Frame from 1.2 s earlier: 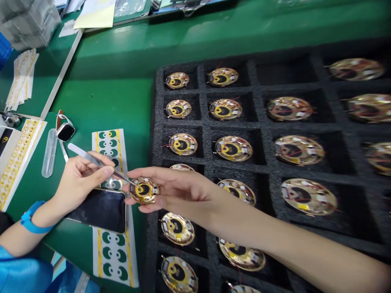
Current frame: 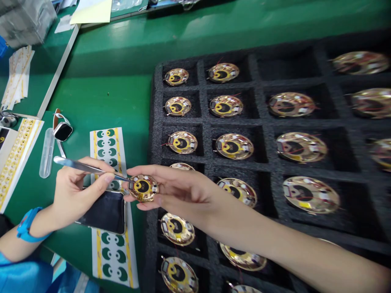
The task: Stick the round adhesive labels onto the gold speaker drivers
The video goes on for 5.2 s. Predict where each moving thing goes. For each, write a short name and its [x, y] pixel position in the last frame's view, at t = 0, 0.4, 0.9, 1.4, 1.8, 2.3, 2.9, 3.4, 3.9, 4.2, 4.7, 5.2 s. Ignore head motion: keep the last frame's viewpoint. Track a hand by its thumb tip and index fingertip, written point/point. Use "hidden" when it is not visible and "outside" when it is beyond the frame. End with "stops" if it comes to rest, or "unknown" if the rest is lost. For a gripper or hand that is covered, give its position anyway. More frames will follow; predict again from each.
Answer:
metal tweezers: [92, 169] [91, 176] [73, 182] [79, 167] [80, 166] [76, 155] [82, 156] [84, 163] [92, 171] [86, 162] [77, 135] [76, 133]
gold speaker driver: [144, 188] [145, 188] [150, 193] [147, 191] [147, 194] [285, 40] [279, 65] stops
gold speaker driver: [292, 105] [292, 105] [292, 105] [292, 105] [292, 105] [292, 105] [288, 97] [135, 191] [142, 184] [143, 183] [116, 125] [113, 126]
yellow round adhesive label: [142, 188] [143, 188] [149, 192] [146, 191] [147, 193] [282, 42] [274, 66] stops
left hand: [112, 173]/[114, 175] [112, 181]/[117, 181] [98, 183]/[101, 182] [94, 169]/[93, 165] [95, 167]/[95, 164] [95, 157]/[95, 159] [95, 157]/[96, 160] [97, 166]/[97, 166] [110, 176]/[108, 175] [100, 161]/[99, 161] [90, 134]/[88, 133] [92, 133]/[89, 134]
right hand: [144, 193]/[124, 174] [135, 194]/[124, 178] [134, 197]/[136, 192] [140, 192]/[128, 185] [145, 207]/[132, 190] [236, 52]/[228, 52] [265, 90]/[265, 85] [137, 175]/[129, 162] [129, 196]/[126, 176] [132, 191]/[131, 173] [116, 132]/[119, 123] [120, 131]/[112, 125]

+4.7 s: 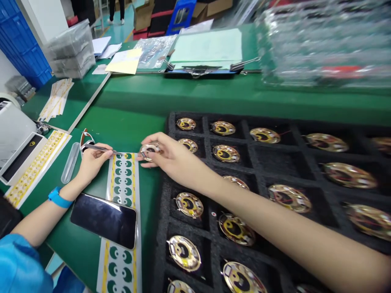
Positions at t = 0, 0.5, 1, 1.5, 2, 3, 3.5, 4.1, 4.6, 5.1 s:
metal tweezers: [103, 150] [102, 148] [102, 148] [106, 155] [125, 181] [128, 184] [124, 187] [124, 194] [126, 207] [120, 204]
gold speaker driver: [150, 151] [142, 150] [142, 150] [152, 163] [166, 206] [172, 203] [173, 203] [172, 204] [175, 204] [173, 208]
yellow round adhesive label: [125, 155] [125, 155] [125, 155] [147, 170] [166, 206] [171, 202] [171, 202] [171, 202] [173, 203] [173, 207]
left hand: [115, 152]/[111, 151] [116, 151]/[112, 151] [119, 150]/[115, 150] [116, 156]/[114, 156] [139, 186]/[139, 187] [137, 188]/[139, 185] [135, 191]/[137, 187] [139, 198]/[151, 197] [140, 206]/[161, 208] [135, 205]/[151, 204]
right hand: [140, 155]/[143, 148] [141, 154]/[134, 148] [141, 154]/[134, 148] [143, 163]/[139, 151] [164, 212]/[154, 194] [167, 215]/[163, 189] [168, 217]/[164, 190] [166, 213]/[163, 190] [165, 204]/[165, 196] [162, 208]/[164, 201]

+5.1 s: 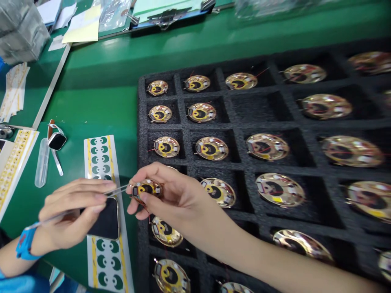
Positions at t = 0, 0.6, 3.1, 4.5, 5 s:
metal tweezers: [79, 208] [74, 176] [84, 207] hidden hidden
gold speaker driver: [145, 190] [143, 191] [238, 123] stops
black smartphone: hidden hidden [103, 188] [72, 196] [72, 196]
nearly empty label sheet: [106, 213] [106, 213] [103, 189] hidden hidden
yellow round adhesive label: [145, 190] [143, 191] [235, 125] stops
left hand: [101, 201]/[111, 200] [87, 175]/[87, 172] [94, 233]/[85, 208] outside outside
right hand: [132, 195]/[133, 187] [136, 182]/[130, 185] [79, 162]/[76, 156] unknown

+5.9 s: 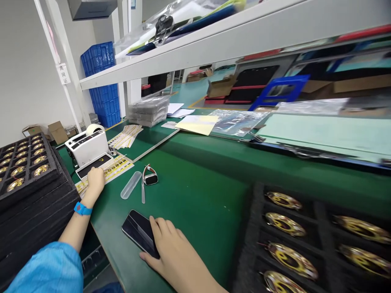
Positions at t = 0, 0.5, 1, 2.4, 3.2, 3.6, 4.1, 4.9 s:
metal tweezers: hidden hidden [200, 262] [158, 226] [152, 262] [158, 263] [171, 219] [237, 241]
black smartphone: [145, 236] [145, 232] [321, 226] [205, 204] stops
full yellow label sheet: [105, 175] [104, 170] [167, 229] [193, 257] stops
yellow round adhesive label: hidden hidden hidden hidden outside outside [186, 269] [224, 190]
left hand: [105, 176]/[102, 171] [103, 165]/[99, 161] [172, 245]/[176, 252] [162, 220]/[158, 239] [163, 292]/outside [170, 292]/outside [168, 222]/[153, 219] [245, 240]/[272, 256]
right hand: [147, 249]/[149, 220] [145, 242]/[141, 216] [284, 219]/[303, 187] [197, 271]/[181, 264] outside outside [222, 273]/[208, 262] outside/[357, 286]

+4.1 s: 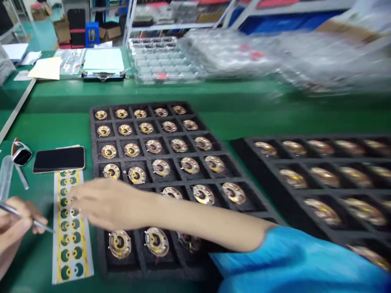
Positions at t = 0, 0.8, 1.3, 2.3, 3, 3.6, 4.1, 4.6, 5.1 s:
metal tweezers: [26, 218] [64, 194] [75, 190] [81, 196] [31, 174] [37, 171] [43, 169] [63, 179] [68, 177]
gold speaker driver: [154, 146] [119, 166] [98, 187] [102, 193] [107, 175] [99, 175] [101, 180] [100, 190] [102, 200]
yellow round adhesive label: [63, 238] [45, 152] [58, 162] [68, 162] [63, 146] [74, 163] [85, 178] [96, 190] [97, 198]
left hand: [31, 219]/[25, 224] [73, 183]/[84, 182] [86, 193]/[96, 197] [99, 202]/[94, 210] [34, 161]/[59, 148] unknown
right hand: [81, 212]/[77, 208] [118, 160]/[114, 159] [101, 193]/[84, 176] [101, 200]/[86, 192] [100, 180]/[99, 172] [88, 186]/[86, 171] [98, 187]/[89, 172] [99, 199]/[85, 182] [101, 212]/[83, 193]

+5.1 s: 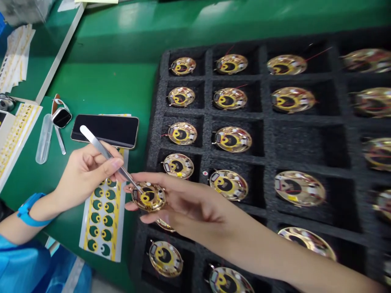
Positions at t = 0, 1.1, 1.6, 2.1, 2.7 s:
metal tweezers: [110, 158] [104, 154] [98, 174] [68, 162] [85, 147]
gold speaker driver: [149, 196] [150, 192] [153, 191] [159, 202] [156, 204]
yellow round adhesive label: [147, 197] [148, 192] [150, 191] [157, 200] [155, 202]
left hand: [135, 160]/[121, 168] [133, 161]/[121, 164] [130, 185]/[134, 188] [87, 164]/[86, 160] [102, 150]/[103, 148]
right hand: [148, 214]/[124, 179] [153, 218]/[126, 176] [146, 196]/[133, 179] [144, 197]/[141, 197] [149, 209]/[140, 196]

